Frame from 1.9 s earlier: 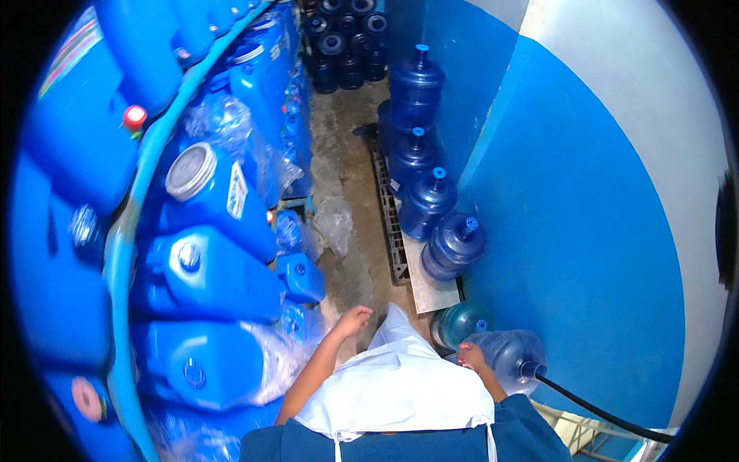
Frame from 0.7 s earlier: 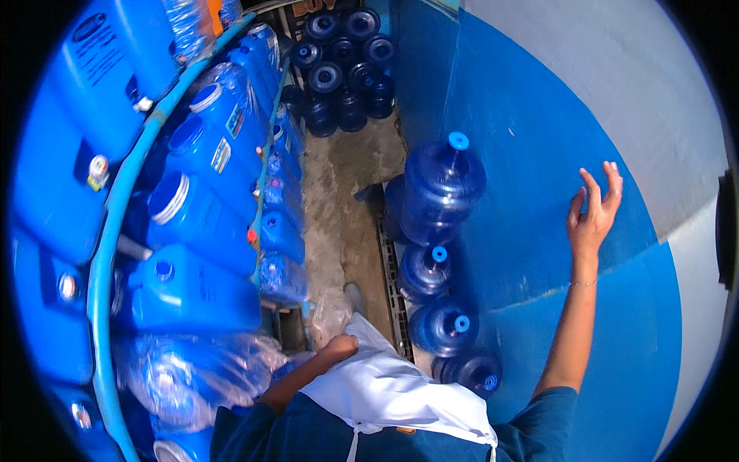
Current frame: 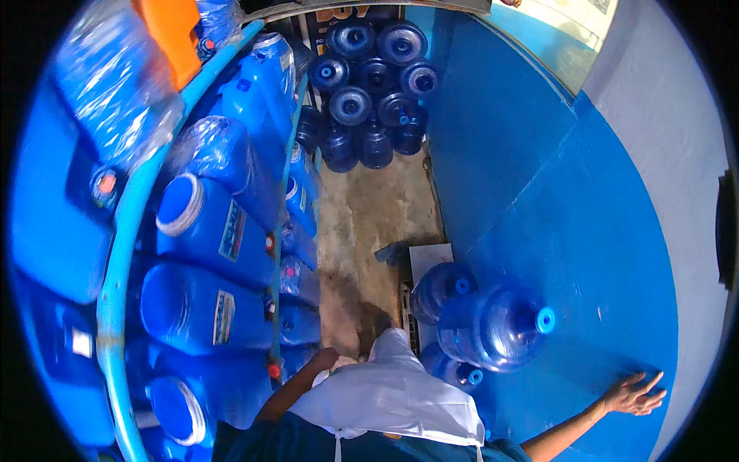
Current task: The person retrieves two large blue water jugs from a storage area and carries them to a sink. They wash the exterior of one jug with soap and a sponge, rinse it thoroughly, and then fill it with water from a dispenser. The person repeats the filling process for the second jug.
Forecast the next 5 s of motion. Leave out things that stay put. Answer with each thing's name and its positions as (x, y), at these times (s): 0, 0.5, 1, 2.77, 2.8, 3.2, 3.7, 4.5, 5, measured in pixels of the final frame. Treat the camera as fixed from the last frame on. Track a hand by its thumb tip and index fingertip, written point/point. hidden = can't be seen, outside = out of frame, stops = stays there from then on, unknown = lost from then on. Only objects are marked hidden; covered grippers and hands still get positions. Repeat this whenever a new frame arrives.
blue water jug with Aqua-Max label: (402, 43) (402, 43) (402, 43) (417, 95) (417, 99) (418, 113) (416, 128) (453, 158) (446, 310)
large blue water jug: (351, 39) (351, 39) (351, 39) hidden hidden (345, 50) (355, 102) (374, 172) (402, 175)
left hand: (337, 359)/(336, 359) (332, 281)/(330, 282) (366, 226)/(365, 226) (354, 37)/(358, 41) (354, 37)/(359, 42) (336, 83)/(337, 82) (341, 150)/(339, 146) (356, 159)/(357, 155) (389, 155)/(405, 156)

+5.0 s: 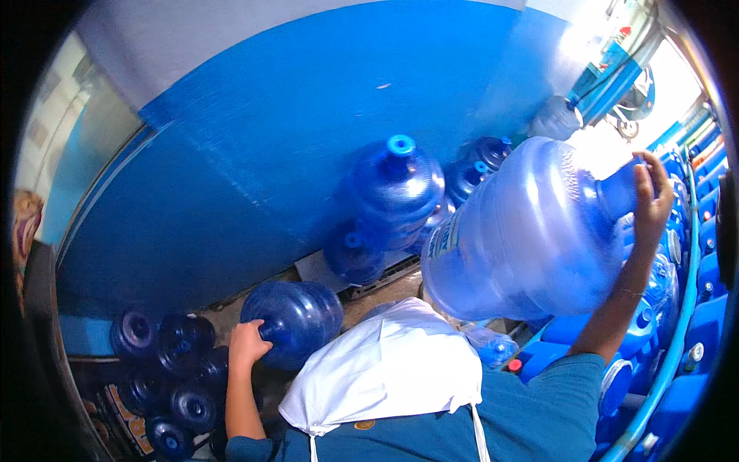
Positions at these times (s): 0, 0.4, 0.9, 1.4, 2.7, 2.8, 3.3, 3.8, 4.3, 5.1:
blue water jug with Aqua-Max label: (531, 231) (573, 196) (580, 180) (604, 158) (619, 115) (617, 107) (601, 69) (592, 28) (573, 10) outside
large blue water jug: (291, 323) (351, 311) (433, 278) (484, 232) (580, 155) (581, 151) (581, 96) (567, 48) (562, 36) (516, 3)
left hand: (268, 345)/(261, 323) (331, 319)/(318, 309) (414, 293)/(400, 288) (473, 245)/(456, 238) (575, 161)/(565, 160) (577, 155)/(566, 155) (577, 99)/(568, 96) (564, 47)/(561, 47) (558, 34)/(555, 33) (512, 6)/(506, 2)
right hand: (636, 164)/(636, 154) (603, 180)/(613, 180) (601, 176)/(609, 177) (625, 157)/(630, 159) (628, 112)/(631, 111) (625, 104)/(627, 102) (605, 60)/(605, 57) (605, 24)/(606, 22) (583, 2)/(585, 2) outside

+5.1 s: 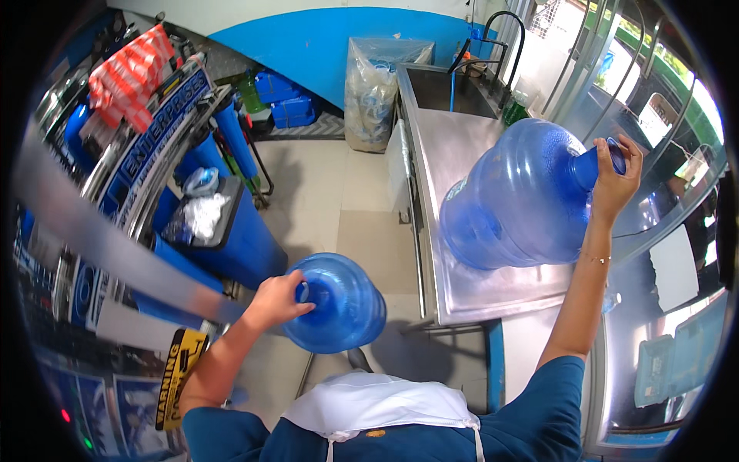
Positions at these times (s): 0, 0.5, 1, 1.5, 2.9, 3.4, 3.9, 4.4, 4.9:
blue water jug with Aqua-Max label: (520, 196) (500, 127) (494, 102) stops
large blue water jug: (333, 304) (274, 203) (299, 130) (343, 58) (391, 49) (396, 56) (394, 56) (419, 63) (430, 94)
black rubber hose: (460, 57) (460, 57) (460, 57) (460, 57) (445, 83) (469, 79) (472, 99) (488, 82) (487, 68)
left hand: (311, 310)/(302, 285) (270, 155)/(259, 144) (279, 77)/(272, 75) (325, 18)/(323, 15) (369, 0)/outside (369, 3)/(377, 1) (363, 5)/(369, 3) (404, 20)/(408, 22) (433, 70)/(437, 64)
right hand: (600, 138)/(616, 136) (537, 68)/(557, 67) (516, 48)/(535, 48) (494, 39)/(506, 34) (474, 103)/(471, 107) (463, 110)/(467, 112) (442, 111)/(452, 113) (471, 102)/(474, 105) (476, 83)/(480, 85)

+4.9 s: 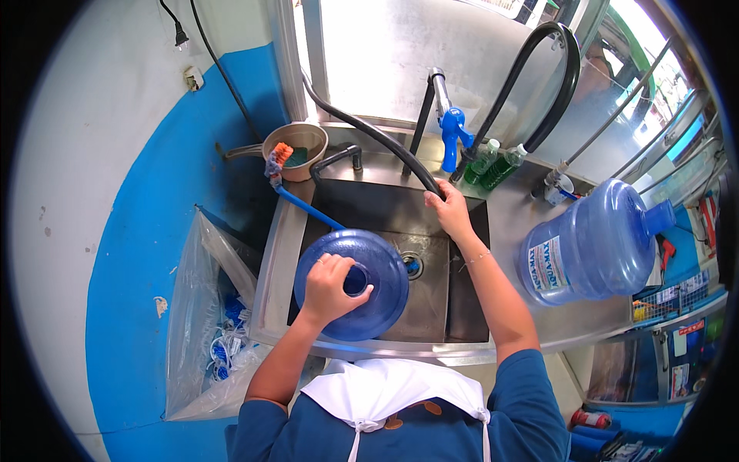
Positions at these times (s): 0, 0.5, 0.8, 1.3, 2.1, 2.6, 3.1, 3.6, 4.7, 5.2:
large blue water jug: (352, 284) (378, 275) (372, 279) (372, 279) (372, 279) (372, 279) (373, 276) (386, 265) (409, 261) (431, 266)
black rubber hose: (379, 134) (360, 129) (334, 170) (381, 185) (410, 86) (425, 91) stops
green dish soap bottle: (501, 167) (501, 167) (501, 167) (501, 167) (501, 167) (501, 167) (501, 167) hidden (501, 178) (530, 198)
left hand: (367, 283)/(354, 265) (417, 263)/(406, 232) (437, 213)/(437, 199) (444, 224)/(472, 215) (312, 294)/(320, 287) (358, 245)/(363, 237) (407, 278)/(404, 243) (418, 259)/(407, 225) (442, 244)/(425, 215) (480, 264)/(472, 233)
right hand: (425, 193)/(426, 185) (383, 177)/(387, 142) (370, 188)/(354, 142) (547, 219)/(524, 185) (553, 39)/(546, 29) (569, 99)/(575, 83) (450, 124)/(451, 101) (486, 109)/(464, 105) (491, 176)/(509, 171) (531, 203)/(524, 190)

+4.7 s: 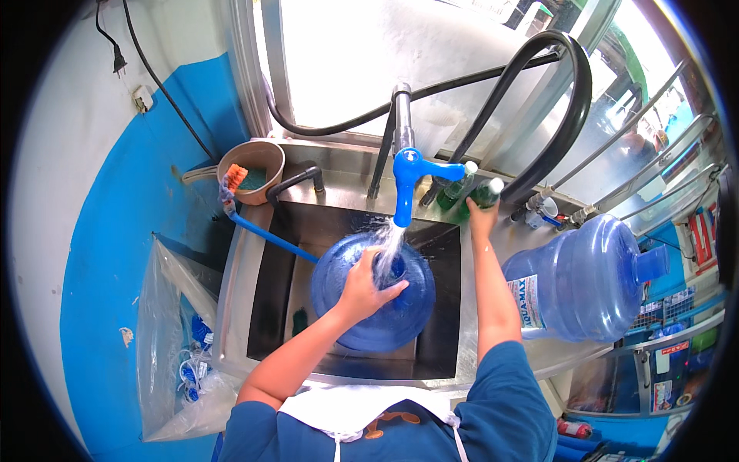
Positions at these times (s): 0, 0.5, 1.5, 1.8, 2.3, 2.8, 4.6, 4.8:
large blue water jug: (372, 292) (396, 297) (367, 293) (370, 288) (352, 295) (320, 295) (322, 319) (322, 319)
green dish soap bottle: (478, 200) (504, 237) (469, 250) (475, 229) (418, 261) (346, 273) (348, 284) (336, 289)
yellow and green sponge: (253, 178) (253, 178) (253, 178) (253, 178) (253, 178) (253, 178) (299, 298) (295, 300)
left hand: (403, 284)/(385, 252) (446, 304)/(440, 270) (384, 279)/(377, 248) (398, 242)/(377, 207) (347, 278)/(335, 247) (266, 239)/(249, 220) (288, 283)/(296, 267) (280, 292)/(282, 277)
right hand: (467, 198)/(488, 192) (507, 242)/(499, 230) (455, 268)/(467, 240) (448, 275)/(457, 205) (432, 280)/(429, 239) (371, 284)/(339, 256) (369, 291)/(344, 270) (357, 295)/(343, 269)

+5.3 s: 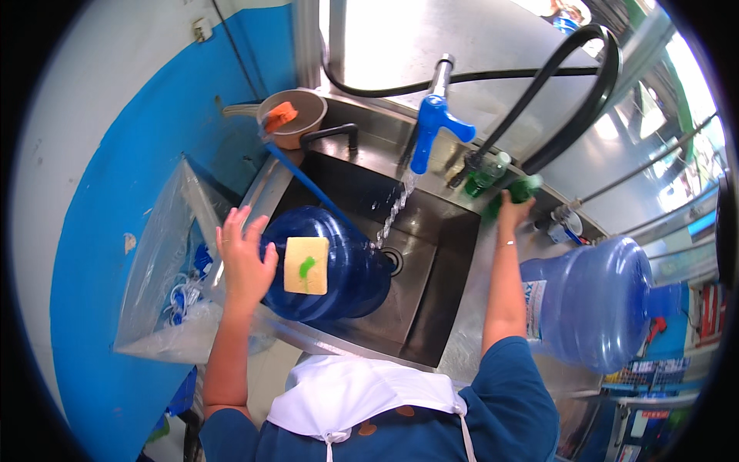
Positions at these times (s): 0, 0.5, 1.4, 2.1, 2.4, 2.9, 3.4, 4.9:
large blue water jug: (326, 266) (328, 258) (383, 255) (376, 261) (365, 254) (373, 289) (340, 249) (328, 261)
green dish soap bottle: (514, 194) (527, 203) stops
yellow and green sponge: (306, 266) (326, 250) (423, 247) (417, 224) (387, 260) (398, 229) (330, 280) (385, 240)
left hand: (269, 246)/(260, 222) (299, 226)/(287, 210) (418, 212)/(417, 192) (408, 242)/(396, 207) (392, 226)/(373, 203) (383, 318)/(394, 305) (316, 205)/(297, 192) (291, 248)/(282, 228)
right hand: (504, 189)/(528, 192) (335, 272)/(334, 237) (417, 235)/(416, 224) (414, 235)/(419, 223) (392, 242)/(396, 234) (397, 238)/(397, 227) (336, 300)/(327, 286) (370, 232)/(367, 234)

